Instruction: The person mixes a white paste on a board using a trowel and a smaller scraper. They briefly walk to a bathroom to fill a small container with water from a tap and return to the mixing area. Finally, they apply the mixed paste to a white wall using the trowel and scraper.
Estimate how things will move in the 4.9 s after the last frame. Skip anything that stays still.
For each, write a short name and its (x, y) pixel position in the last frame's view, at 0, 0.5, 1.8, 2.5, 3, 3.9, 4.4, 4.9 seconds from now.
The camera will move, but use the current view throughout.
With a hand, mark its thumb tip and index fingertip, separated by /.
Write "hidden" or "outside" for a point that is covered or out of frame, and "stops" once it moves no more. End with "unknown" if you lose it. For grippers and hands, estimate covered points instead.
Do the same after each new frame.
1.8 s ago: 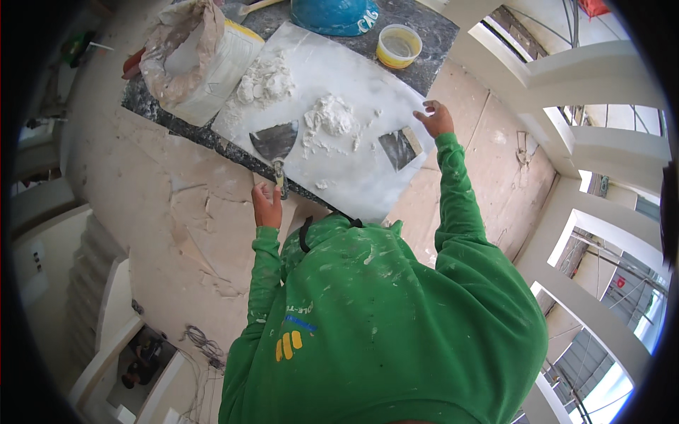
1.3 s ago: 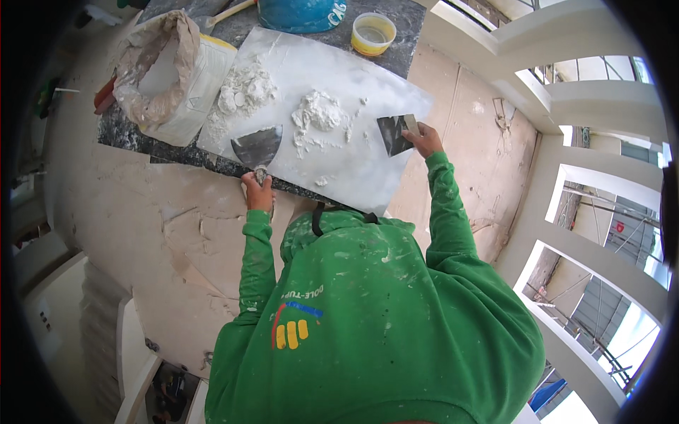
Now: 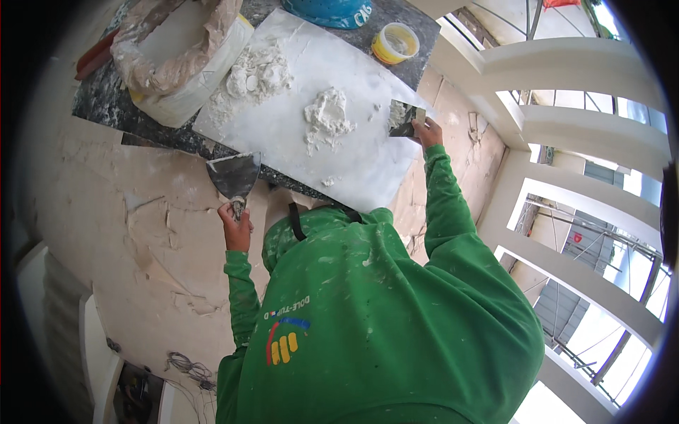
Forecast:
wide metal trowel with handle: (234, 179) (254, 209) (256, 238) (358, 170) (354, 142) (344, 165) (224, 223) (201, 239)
small rectangular metal scraper: (405, 119) (320, 84) (296, 126) (393, 118) (419, 138) (402, 142) (343, 192) (358, 166)
lump of white paste: (327, 113) (318, 116) (320, 127) (338, 118) (333, 111) (339, 119) stops
left hand: (245, 209)/(234, 204) (272, 236)/(257, 233) (281, 256)/(268, 257) (349, 201)/(348, 182) (361, 172)/(347, 164) (328, 197)/(330, 167) (227, 245)/(223, 228) (211, 261)/(206, 246)
right hand: (414, 120)/(413, 117) (323, 80)/(317, 70) (306, 120)/(292, 122) (405, 133)/(402, 124) (430, 152)/(427, 138) (410, 136)/(406, 125) (350, 200)/(352, 199) (361, 171)/(364, 171)

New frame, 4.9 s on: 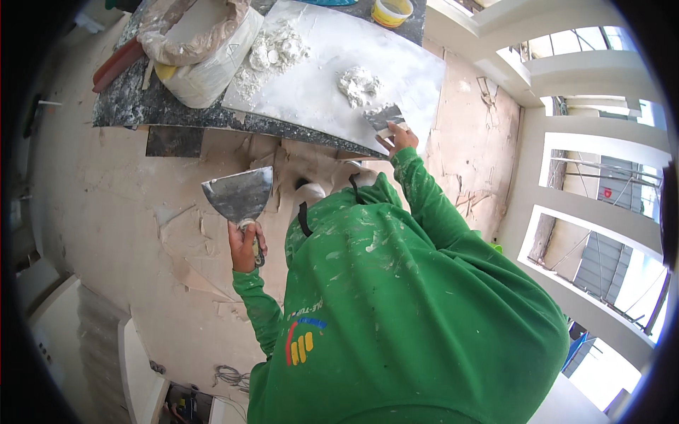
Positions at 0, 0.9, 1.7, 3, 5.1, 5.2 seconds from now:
wide metal trowel with handle: (240, 199) (263, 190) (296, 200) (283, 181) (227, 174) (227, 173)
small rectangular metal scraper: (386, 120) (367, 77) (363, 77) (406, 112) (390, 87) (390, 78)
lump of white paste: (361, 87) (353, 88) (354, 97) (366, 100) (365, 85) (364, 82)
left hand: (252, 224)/(245, 211) (278, 213)/(267, 200) (317, 220)/(301, 210) (302, 202)/(289, 191) (237, 198)/(235, 189) (236, 198)/(233, 189)
right hand: (390, 123)/(392, 124) (377, 82)/(368, 79) (367, 75)/(358, 73) (414, 109)/(410, 108) (392, 96)/(394, 99) (392, 85)/(394, 86)

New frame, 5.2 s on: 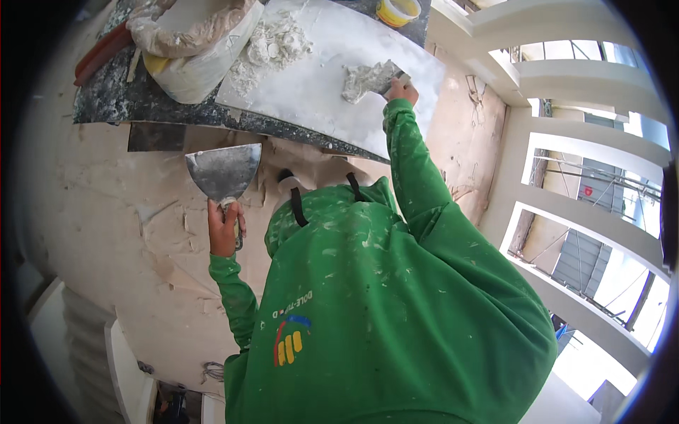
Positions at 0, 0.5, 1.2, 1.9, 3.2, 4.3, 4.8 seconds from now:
wide metal trowel with handle: (224, 176) (243, 168) (231, 168) (240, 170) (376, 124) (362, 137) (409, 113)
small rectangular metal scraper: (392, 78) (380, 78) (374, 91) (383, 88) (441, 92) (397, 85) (425, 89)
lump of white paste: (365, 81) (361, 90) (358, 89) (361, 91) (380, 81) stops
left hand: (235, 203)/(231, 193) (250, 196)/(247, 188) (237, 193)/(235, 190) (247, 196)/(244, 188) (362, 154)/(367, 134) (363, 163)/(356, 150) (400, 146)/(398, 117)
right hand: (393, 86)/(395, 87) (388, 96)/(375, 86) (380, 91)/(370, 87) (392, 88)/(385, 81) (455, 107)/(453, 97) (410, 85)/(406, 77) (439, 81)/(432, 76)

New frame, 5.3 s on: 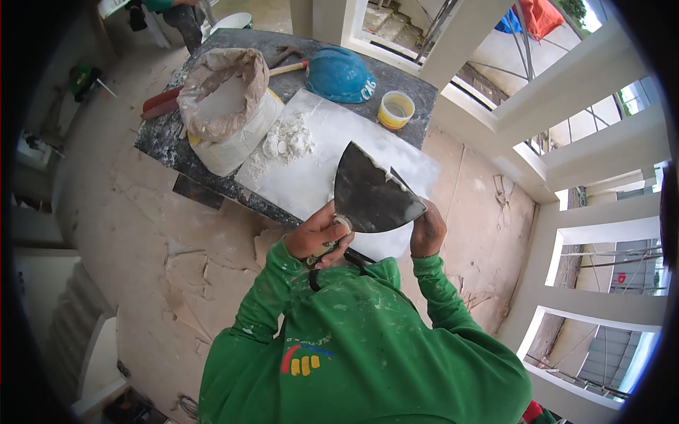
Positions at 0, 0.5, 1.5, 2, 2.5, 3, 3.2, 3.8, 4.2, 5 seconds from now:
wide metal trowel with handle: (369, 197) (352, 226) (271, 241) (259, 257) (269, 268) (260, 267) (260, 266) (259, 297) (267, 247) (252, 217)
small rectangular metal scraper: (408, 189) (386, 175) (373, 180) (396, 177) (326, 185) (405, 177) (353, 171) (363, 198) (395, 212) (378, 182)
lump of white paste: (351, 182) (351, 182) (348, 190) (349, 191) (345, 200) (352, 202) (352, 202) (349, 204) (364, 201) (360, 190)
left hand: (344, 228)/(355, 200) (340, 249)/(335, 233) (271, 267)/(269, 252) (265, 280)/(261, 268) (277, 291)/(270, 279) (271, 289)/(265, 278) (271, 288)/(264, 277) (276, 314)/(267, 305) (274, 271)/(270, 259) (247, 241)/(249, 232)
right hand: (415, 212)/(413, 198) (406, 195)/(401, 182) (378, 176)/(387, 173) (399, 171)/(401, 169) (340, 184)/(332, 182) (407, 171)/(411, 170) (359, 167)/(360, 160) (378, 194)/(371, 198) (402, 216)/(403, 211) (390, 188)/(389, 185)

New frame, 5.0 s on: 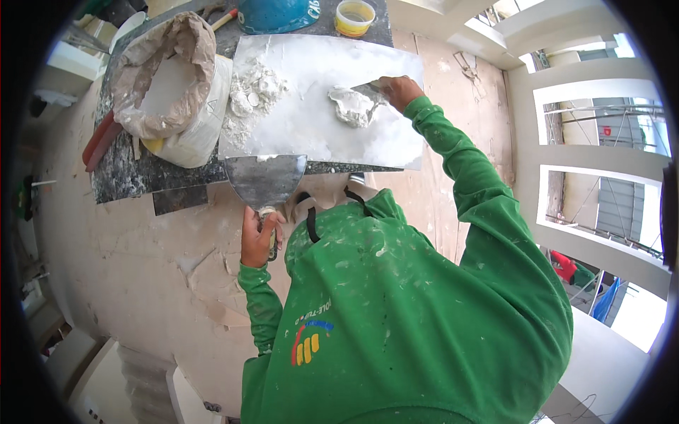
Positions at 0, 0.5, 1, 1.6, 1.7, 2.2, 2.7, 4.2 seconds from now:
wide metal trowel with handle: (265, 184) (381, 139) (351, 82) (287, 101) (318, 99) (275, 147) (261, 168) (385, 171)
small rectangular metal scraper: (370, 90) (383, 98) (403, 111) (307, 126) (338, 129) (317, 174) (317, 171) (436, 99)
lump of white paste: (353, 106) (348, 105) (348, 105) (348, 105) (348, 105) (348, 105) (348, 105) (377, 126)
left hand: (275, 212)/(270, 201) (341, 171)/(365, 143) (375, 132)/(353, 106) (302, 141)/(280, 125) (329, 145)/(310, 123) (304, 189)/(286, 167) (311, 193)/(282, 179) (383, 207)/(375, 179)
right hand: (386, 92)/(382, 89) (432, 142)/(431, 127) (421, 133)/(412, 121) (358, 200)/(366, 195) (355, 203)/(363, 200) (375, 205)/(382, 198) (339, 190)/(336, 176) (448, 112)/(433, 94)

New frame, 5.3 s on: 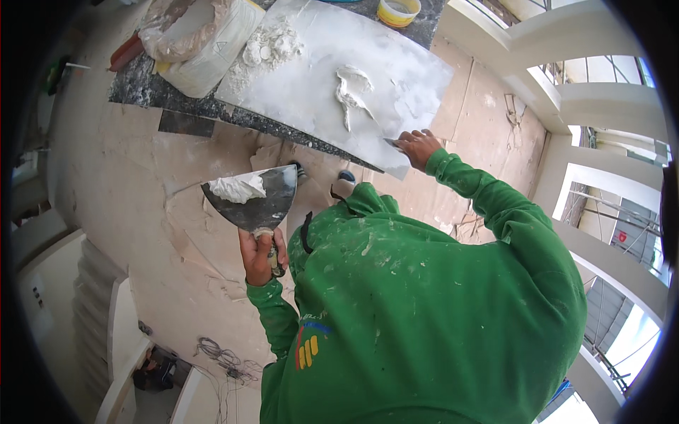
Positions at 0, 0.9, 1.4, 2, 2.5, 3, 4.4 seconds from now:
wide metal trowel with handle: (254, 202) (207, 161) (250, 202) (370, 305) (418, 372) (487, 353) (597, 255)
small rectangular metal scraper: (394, 143) (318, 125) (251, 235) (376, 358) outside (485, 372) (579, 268)
lump of white paste: (238, 189) (205, 140) (266, 169) (372, 323) (444, 419) (495, 341) (595, 255)
left hand: (264, 232)/(257, 207) (198, 193)/(205, 165) (208, 208)/(249, 187) (346, 298)/(375, 318) (402, 373)/(405, 371) (489, 351)/(481, 352) (591, 254)/(601, 252)
right hand: (406, 148)/(394, 144) (318, 139)/(320, 135) (257, 246)/(238, 215) (396, 364)/(393, 345) outside/(441, 421) (472, 374)/(485, 373) (583, 272)/(581, 266)

